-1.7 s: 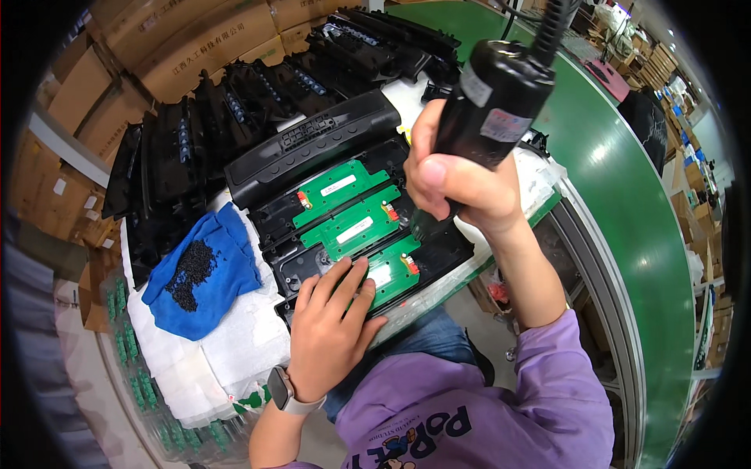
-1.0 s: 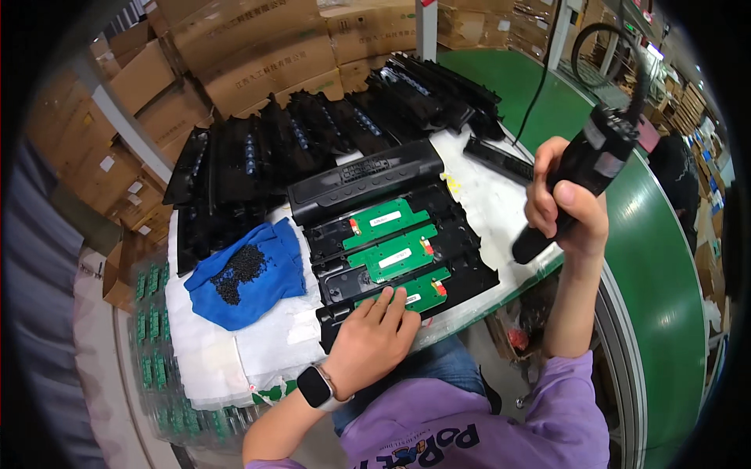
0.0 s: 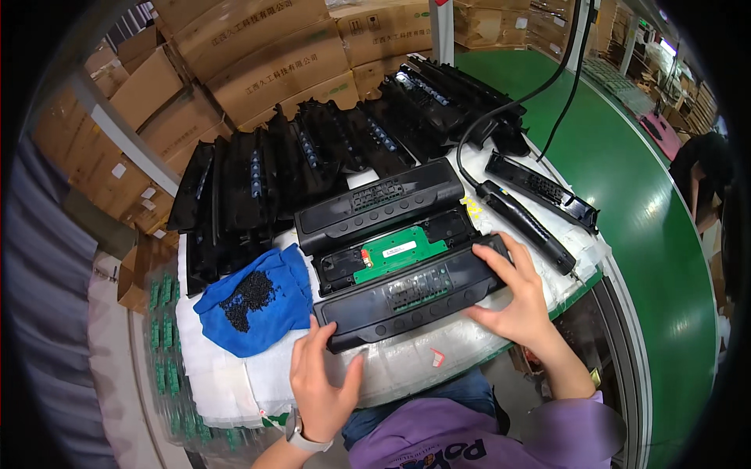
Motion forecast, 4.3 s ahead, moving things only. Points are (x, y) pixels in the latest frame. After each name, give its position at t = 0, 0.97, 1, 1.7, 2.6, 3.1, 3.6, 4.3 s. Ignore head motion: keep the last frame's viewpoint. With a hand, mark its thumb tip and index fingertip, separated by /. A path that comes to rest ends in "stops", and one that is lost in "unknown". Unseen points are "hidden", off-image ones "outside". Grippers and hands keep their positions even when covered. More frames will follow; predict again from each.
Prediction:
black housing with circuit board: (378, 203) (393, 206) (397, 204) (414, 190) (427, 272) (606, 263) (658, 252) hidden
black housing with circuit board: (411, 293) (407, 256) (410, 254) (413, 261) (401, 345) (554, 273) (645, 258) hidden
left hand: (356, 357)/(329, 324) (399, 280)/(432, 287) (398, 279)/(435, 289) (405, 283)/(441, 298) (389, 273)/(407, 257) (588, 218)/(570, 192) (594, 271)/(592, 252) (386, 353)/(384, 350)
right hand: (467, 307)/(476, 248) (399, 208)/(414, 187) (402, 209)/(417, 187) (446, 208)/(434, 188) (440, 289)/(416, 278) (624, 270)/(588, 244) (677, 252)/(670, 242) (668, 233)/(679, 223)

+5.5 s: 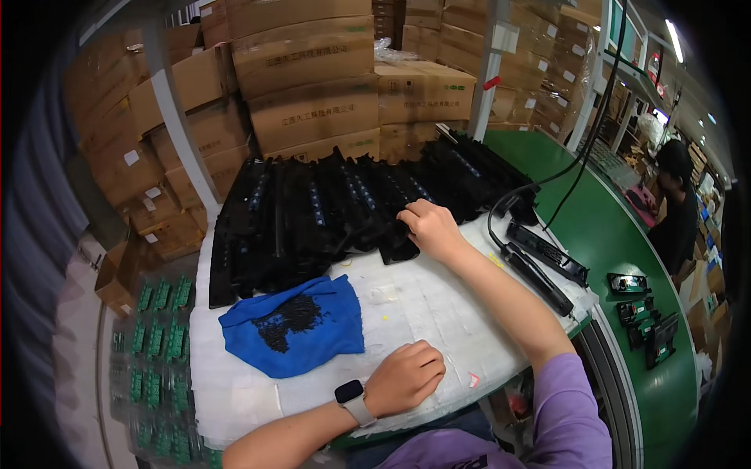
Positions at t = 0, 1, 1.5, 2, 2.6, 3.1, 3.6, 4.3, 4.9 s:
black plastic housing with buttons: (395, 231) (461, 297) (460, 322) (440, 335) (450, 349) (451, 365) (458, 371) stops
black plastic housing with buttons: hidden hidden (419, 251) (419, 251) (414, 233) (453, 280) (455, 327) (447, 339) (445, 338)
black plastic housing with buttons: hidden (501, 257) (500, 256) (494, 243) (494, 243) (494, 243) (494, 254) (486, 261) (434, 298)
left hand: (440, 377)/(440, 372) (418, 269)/(459, 250) (427, 351)/(422, 303) (416, 376)/(424, 353) (426, 380)/(432, 339) (430, 396)/(441, 355) (440, 396)/(436, 340) (422, 375)/(422, 342) (422, 386)/(420, 345)
right hand: (414, 230)/(405, 217) (517, 313)/(513, 304) (531, 304)/(524, 296) (481, 353)/(479, 336) (424, 274)/(441, 245) (508, 318)/(507, 284) (507, 295)/(504, 278) (501, 284)/(492, 253) (458, 301)/(438, 284)

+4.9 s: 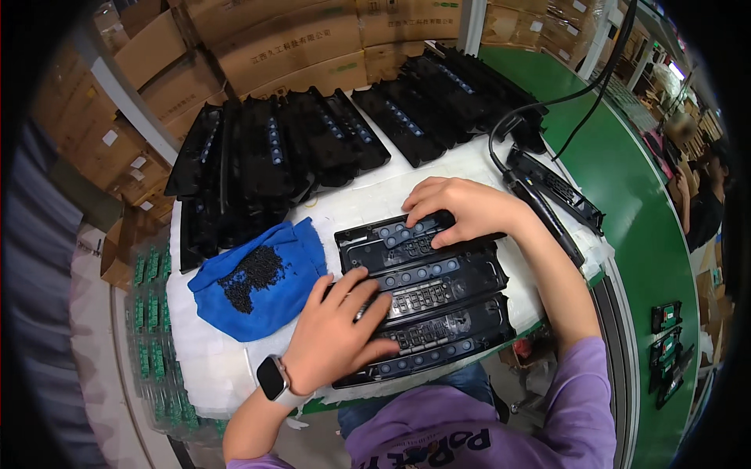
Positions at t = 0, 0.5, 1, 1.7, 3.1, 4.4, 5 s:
black plastic housing with buttons: (268, 147) (268, 147) (268, 147) (268, 147) (268, 147) (299, 125) (420, 194)
blue-grey rubber button strip: (408, 232) (415, 185) (455, 171) (455, 171) (455, 171) (457, 146) (473, 136)
left hand: (393, 353)/(390, 304) (423, 374)/(429, 320) (409, 282)/(396, 230) (398, 274)/(388, 228) (392, 261)/(378, 215) (291, 154)/(287, 155) (372, 216)/(376, 212)
right hand: (442, 245)/(417, 224) (434, 193)/(434, 183) (575, 227)/(558, 237) (684, 334)/(666, 357) (633, 376)/(622, 403) (465, 150)/(465, 147) (477, 146)/(478, 132)

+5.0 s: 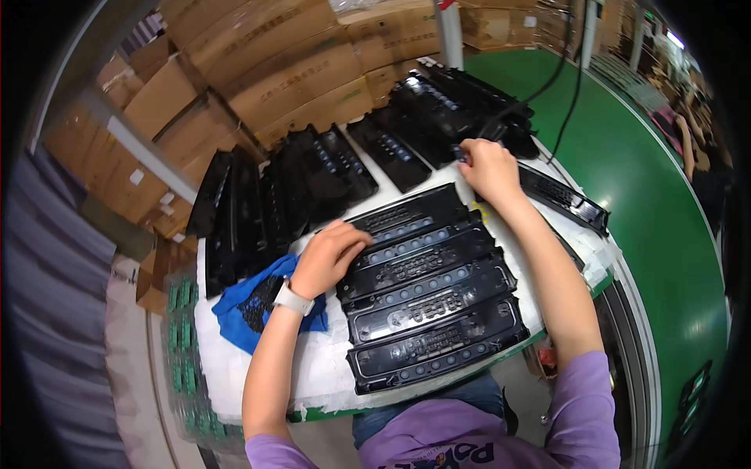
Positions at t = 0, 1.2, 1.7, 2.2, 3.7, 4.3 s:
clear plastic tray: hidden (216, 410) (210, 455) (206, 466) stops
green circuit board: hidden hidden hidden hidden (192, 387) (174, 403)
left hand: (363, 245)/(367, 241) (233, 417)/(225, 416) (232, 452)/(228, 452) (232, 420)/(224, 420) (196, 390)/(187, 389) (183, 413)/(178, 409)
right hand: (466, 163)/(466, 149) (347, 355)/(323, 340) (337, 405)/(316, 398) (313, 421)/(295, 415) (290, 415)/(286, 410) (293, 416)/(286, 410)

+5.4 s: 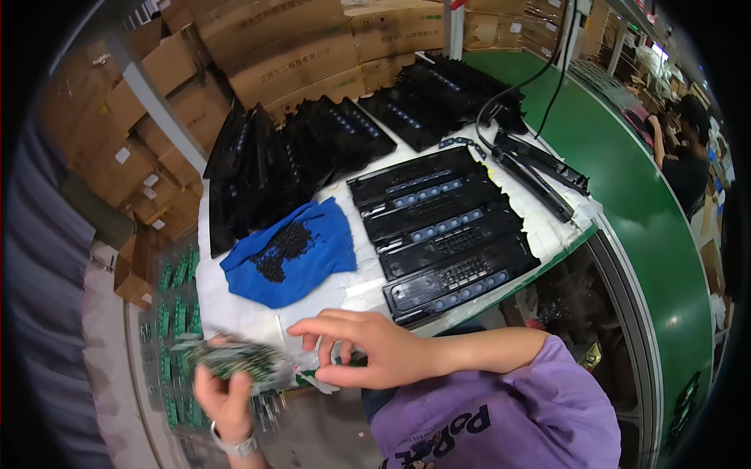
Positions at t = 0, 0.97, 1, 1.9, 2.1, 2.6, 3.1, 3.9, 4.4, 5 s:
green circuit board: (229, 358) (426, 200) (426, 199) (424, 199) (423, 198) (427, 192) stops
green circuit board: hidden (345, 199) (345, 198) (358, 209) (356, 209) (362, 226) (377, 217) (470, 278) stops
green circuit board: hidden (340, 190) (341, 189) (355, 195) (351, 198) (356, 222) (361, 209) (376, 215) (417, 226) (425, 233)
green circuit board: hidden (326, 198) (327, 197) (340, 206) (335, 206) (339, 221) (340, 216) (356, 218) (394, 232) (396, 235)
left hand: (241, 373)/(222, 343) (323, 198)/(339, 193) (325, 199)/(341, 194) (339, 205)/(351, 206) (331, 205)/(346, 203) (318, 204)/(355, 201) (324, 203)/(358, 192) (332, 206)/(380, 198) (390, 222)/(424, 220) (371, 224)/(421, 218)
right hand: (328, 369)/(303, 338) (460, 217)/(460, 210) (459, 216)/(460, 209) (450, 217)/(460, 206) (448, 210)/(457, 203) (372, 209)/(364, 196) (397, 203)/(392, 190) (480, 268)/(475, 260) (478, 272)/(473, 256) (445, 238)/(437, 224)

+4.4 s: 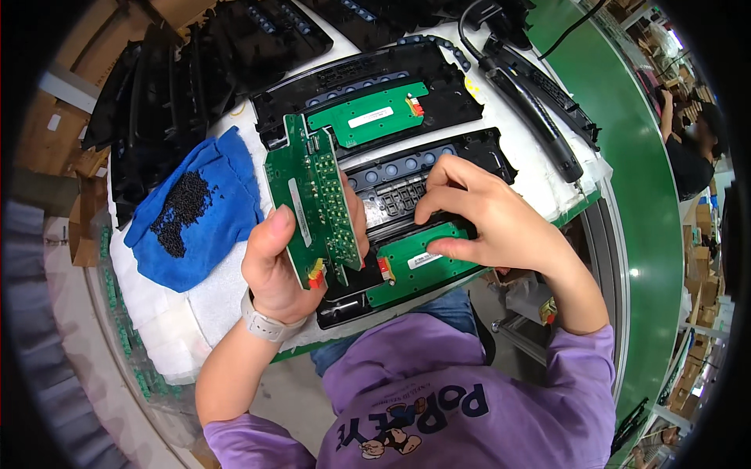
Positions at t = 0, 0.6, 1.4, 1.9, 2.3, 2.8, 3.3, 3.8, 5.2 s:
green circuit board: (332, 202) (349, 213) (442, 182) (408, 188) (399, 181) (400, 183) (402, 182) (400, 170) (400, 170)
green circuit board: (296, 209) (303, 207) (247, 182) (252, 185) (255, 184) (254, 184) (274, 182) (360, 251) (359, 81)
left hand: (276, 205)/(355, 172) (258, 195)/(350, 169) (206, 167)/(288, 134) (212, 171)/(296, 146) (216, 168)/(301, 149) (215, 173)/(296, 150) (239, 169)/(315, 159) (363, 217)/(348, 249) (309, 130)/(322, 95)
right hand: (439, 245)/(434, 224) (386, 218)/(368, 200) (495, 183)/(460, 157) (439, 206)/(438, 205) (421, 205)/(427, 194) (424, 201)/(440, 200) (428, 202)/(437, 199) (405, 198)/(348, 180) (394, 77)/(374, 49)

